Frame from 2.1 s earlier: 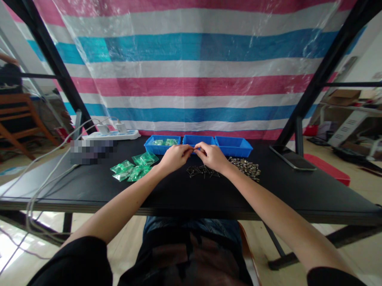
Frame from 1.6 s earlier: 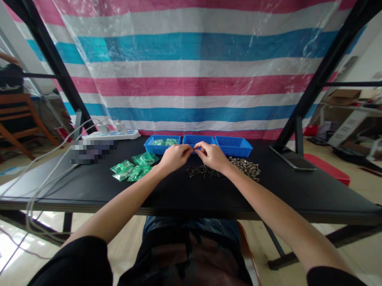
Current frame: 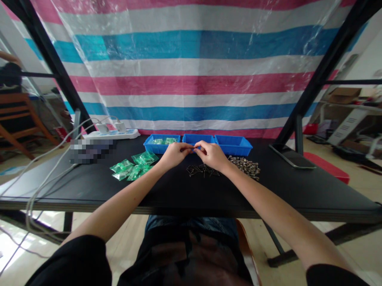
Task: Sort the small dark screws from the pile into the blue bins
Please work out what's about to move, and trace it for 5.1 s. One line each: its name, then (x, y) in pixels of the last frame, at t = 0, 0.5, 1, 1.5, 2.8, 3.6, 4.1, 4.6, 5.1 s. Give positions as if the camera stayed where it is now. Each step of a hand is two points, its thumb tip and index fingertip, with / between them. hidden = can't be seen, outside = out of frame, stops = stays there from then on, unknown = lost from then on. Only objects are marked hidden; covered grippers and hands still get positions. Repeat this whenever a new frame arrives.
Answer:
small dark screw: (194, 147) (193, 147) (194, 147) (194, 146) (214, 139) (214, 138) hidden hidden hidden
left hand: (190, 150)/(195, 149) (191, 149)/(193, 151) (191, 150)/(192, 149) (190, 148)/(193, 148) (186, 165)/(187, 163) (186, 165)/(187, 165) stops
right hand: (195, 149)/(193, 149) (195, 148)/(194, 147) (195, 149)/(194, 147) (196, 149)/(194, 147) (215, 139)/(214, 140) (214, 136)/(214, 140) (193, 153)/(193, 154) stops

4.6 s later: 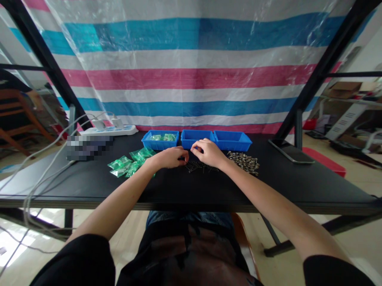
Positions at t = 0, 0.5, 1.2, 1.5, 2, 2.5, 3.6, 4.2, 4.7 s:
small dark screw: hidden hidden hidden hidden hidden (187, 164) (188, 159) (187, 149) (190, 148)
left hand: (185, 163)/(187, 162) (185, 163)/(186, 162) (186, 164)/(187, 163) (186, 164)/(187, 164) (186, 165)/(188, 163) (186, 164)/(187, 163) (187, 161)/(187, 161) (186, 151)/(186, 152) (189, 150)/(188, 148)

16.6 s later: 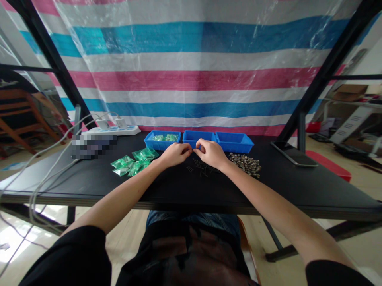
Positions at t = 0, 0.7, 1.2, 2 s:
small dark screw: (193, 149) (193, 149) (200, 144) (212, 137)
left hand: (191, 151)/(191, 153) (191, 151)/(191, 153) (192, 158)/(192, 158) (191, 162)/(194, 160)
right hand: (195, 150)/(197, 149) (196, 149)/(195, 150) (201, 144)/(201, 146) (214, 136)/(214, 139)

